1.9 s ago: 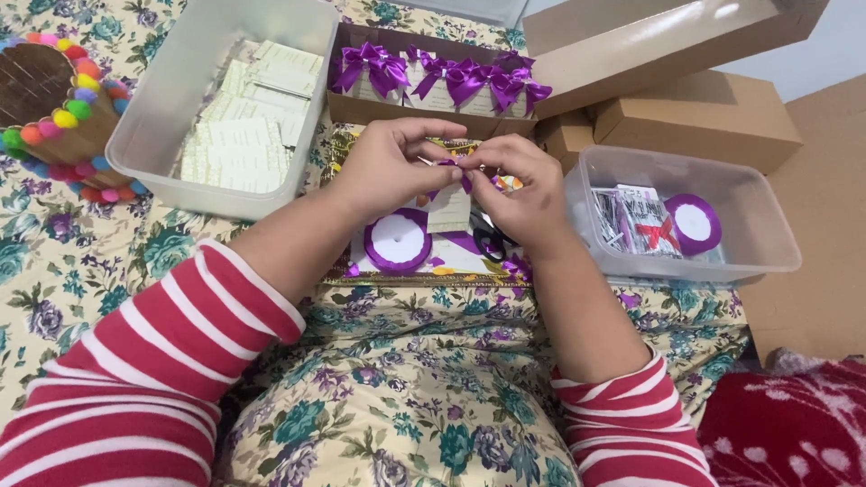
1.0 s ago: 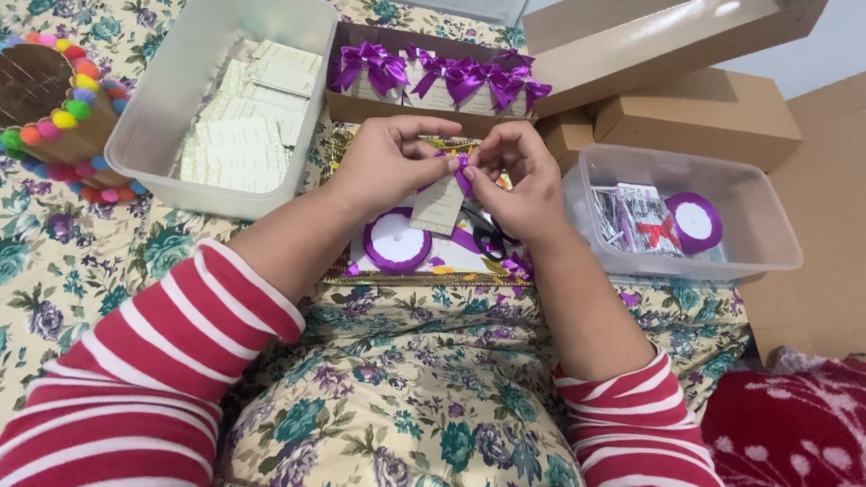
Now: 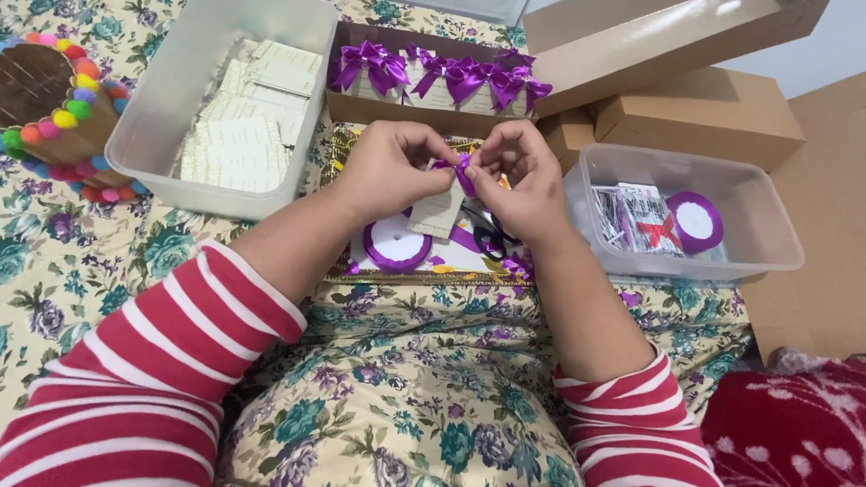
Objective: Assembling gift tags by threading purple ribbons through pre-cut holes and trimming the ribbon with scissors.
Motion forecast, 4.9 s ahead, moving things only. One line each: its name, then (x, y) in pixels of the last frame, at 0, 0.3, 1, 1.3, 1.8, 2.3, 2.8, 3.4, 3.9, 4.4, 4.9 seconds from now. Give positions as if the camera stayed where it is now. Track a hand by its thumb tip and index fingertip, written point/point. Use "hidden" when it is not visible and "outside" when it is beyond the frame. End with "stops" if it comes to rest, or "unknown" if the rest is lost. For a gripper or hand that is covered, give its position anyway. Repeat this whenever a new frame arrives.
cream gift tag with purple bow: (440, 204) (442, 203) (440, 200) (442, 201) (441, 193) (446, 193) (443, 196) (446, 196) (453, 187) (510, 15) (473, 26)
left hand: (453, 177)/(460, 163) (450, 177)/(462, 161) (450, 173)/(459, 142) (451, 178)/(459, 132) (448, 167)/(455, 128) (449, 162)/(454, 156) (452, 161)/(459, 161) (453, 169)/(457, 169) (459, 140)/(453, 133) (434, 119)/(442, 140) (445, 137)/(443, 164)
right hand: (468, 171)/(487, 146) (472, 168)/(487, 146) (472, 166)/(461, 160) (472, 164)/(459, 160) (484, 154)/(480, 126) (459, 176)/(479, 123) (459, 181)/(474, 130) (457, 188)/(475, 127) (471, 168)/(472, 135) (557, 14)/outside (510, 9)/(489, 1)

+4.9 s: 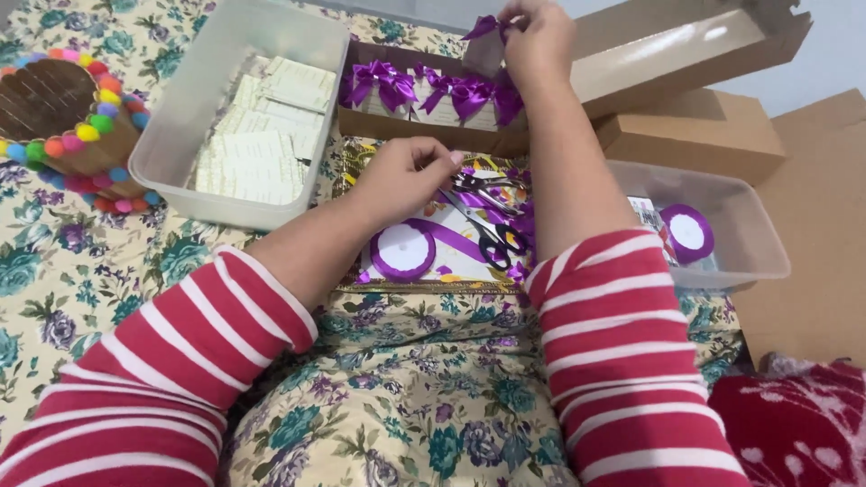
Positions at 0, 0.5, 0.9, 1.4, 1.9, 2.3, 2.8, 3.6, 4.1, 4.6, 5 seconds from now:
cream gift tag with purple bow: (484, 47) (476, 56) (464, 60) (481, 60) (496, 64) stops
left hand: (460, 152)/(456, 177) (462, 155)/(453, 181) (462, 153)/(453, 179) (463, 152)/(453, 178) (456, 152)/(457, 168) (460, 149)/(459, 167) (450, 237)/(440, 232) (460, 163)/(462, 185) (460, 175)/(457, 185) (426, 184)/(435, 188) (481, 171)/(485, 194)
right hand: (516, 30)/(496, 22) (510, 53)/(496, 19) (479, 42)/(475, 38) (519, 56)/(502, 31) unknown

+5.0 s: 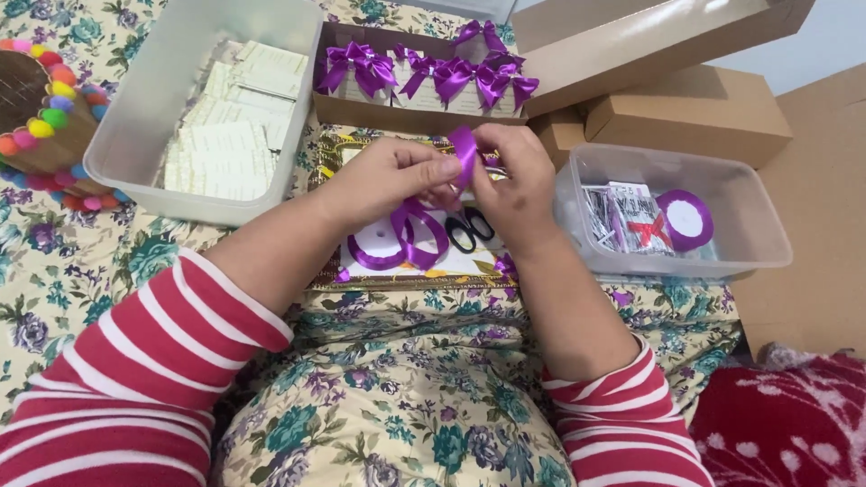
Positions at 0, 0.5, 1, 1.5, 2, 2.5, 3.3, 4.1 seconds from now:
left hand: (456, 158)/(464, 182) (462, 180)/(459, 181) (441, 182)/(458, 176) (445, 186)/(455, 207) (450, 184)/(459, 181) (443, 190)/(450, 184) (442, 187)/(451, 156) (442, 183)/(454, 139)
right hand: (472, 146)/(471, 136) (468, 148)/(469, 156) (468, 165)/(452, 125) (466, 162)/(446, 148) (480, 137)/(462, 134) (489, 134)/(472, 115) (488, 126)/(498, 104) (493, 126)/(505, 101)

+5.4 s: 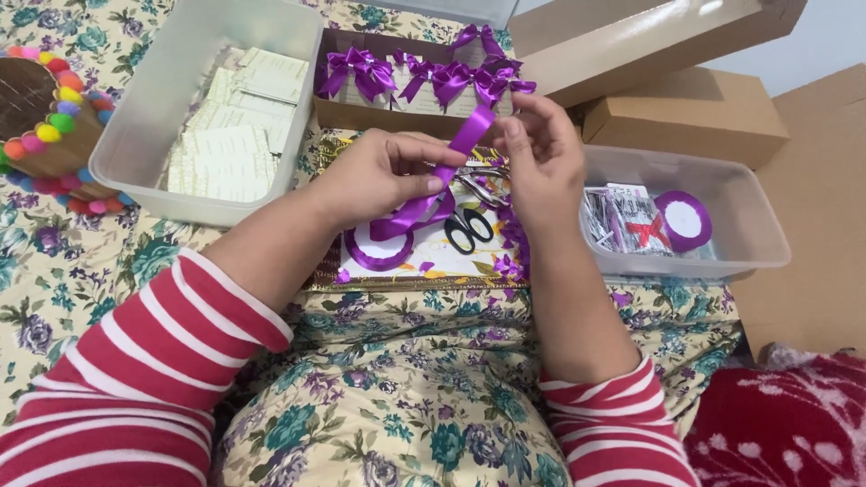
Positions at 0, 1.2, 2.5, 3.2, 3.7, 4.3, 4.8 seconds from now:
black-handled scissors: (459, 221) (498, 189) (481, 234) (472, 246) (471, 253) (478, 196) (456, 219)
short purple ribbon strip: hidden hidden hidden hidden hidden (433, 82) (451, 107)
left hand: (440, 189)/(463, 161) (432, 172)/(451, 122) (435, 216)/(471, 178) (429, 229)/(471, 191) (439, 241)/(479, 193) (432, 133)/(439, 108) (408, 125)/(455, 116)
right hand: (509, 122)/(514, 99) (500, 243)/(516, 208) (488, 276)/(461, 247) (480, 295)/(455, 248) (483, 299)/(458, 258) (483, 237)/(496, 222) (455, 156)/(457, 134)

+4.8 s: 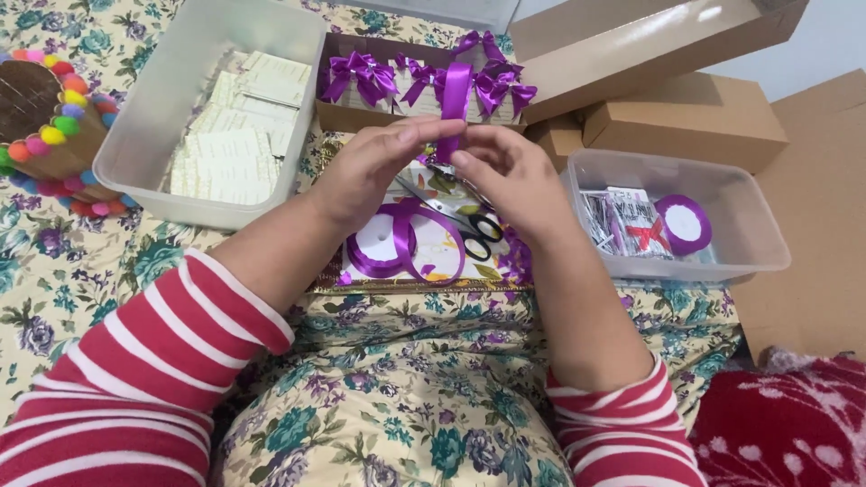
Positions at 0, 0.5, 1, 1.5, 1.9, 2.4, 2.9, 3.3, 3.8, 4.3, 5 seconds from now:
black-handled scissors: (453, 218) (453, 218) (453, 218) (453, 218) (453, 218) (453, 218) (453, 218) (453, 218) (452, 211) (485, 198) (479, 224)
short purple ribbon strip: (453, 108) (423, 154) (423, 137) (444, 183) (437, 176) (440, 174) (443, 169) (443, 167) (437, 145) (436, 155) (443, 179)
left hand: (411, 126)/(458, 117) (420, 123)/(411, 78) (394, 100)/(393, 79) (444, 163)/(465, 158) (444, 188)/(445, 170) (438, 179)/(440, 175) (439, 178)/(446, 175) (440, 170)/(443, 177) (425, 152)/(430, 158) (431, 158)/(439, 164) (446, 186)/(452, 192)
right hand: (458, 157)/(459, 136) (429, 204)/(433, 205) (454, 164)/(457, 164) (445, 193)/(443, 186) (457, 177)/(453, 176) (468, 157)/(461, 162) (451, 169)/(451, 152) (467, 162)/(468, 141) (483, 239)/(468, 205) (495, 233)/(502, 192) (473, 267)/(463, 231)

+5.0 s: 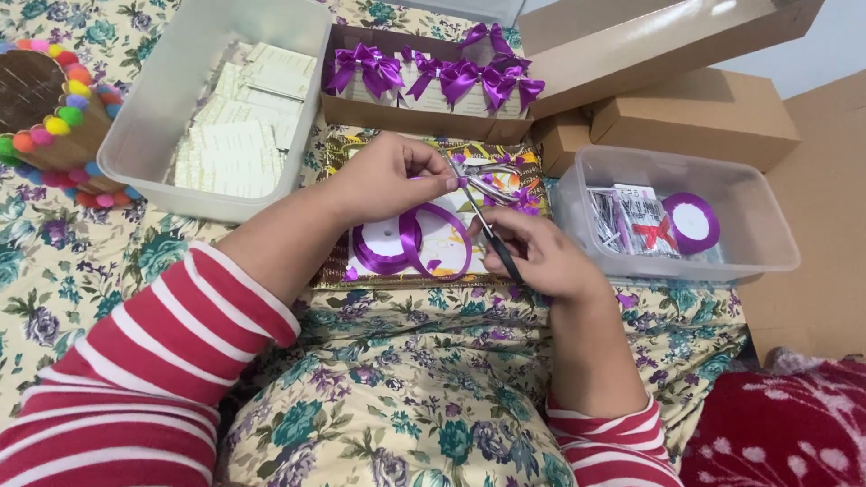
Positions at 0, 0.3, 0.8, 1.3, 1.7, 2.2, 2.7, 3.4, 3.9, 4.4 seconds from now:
black-handled scissors: (483, 223) (483, 223) (483, 220) (482, 217) (497, 197) (463, 220) stops
short purple ribbon strip: (448, 177) (447, 177) (442, 175) (429, 179) (425, 172) (432, 149) (437, 162) (438, 153) (435, 136) (444, 137)
left hand: (451, 184)/(456, 191) (450, 185)/(453, 192) (447, 183)/(450, 191) (450, 187)/(455, 192) (449, 178)/(453, 181) (434, 163)/(460, 129) (459, 181)/(457, 124) (436, 160)/(453, 146) (430, 119)/(448, 156) (435, 150)/(448, 148)
right hand: (477, 266)/(467, 230) (482, 265)/(474, 229) (479, 266)/(472, 235) (476, 263)/(474, 224) (479, 237)/(484, 203) (485, 239)/(475, 221) (459, 177)/(454, 148) (450, 156)/(451, 146) (489, 132)/(471, 130) (462, 152)/(460, 147)

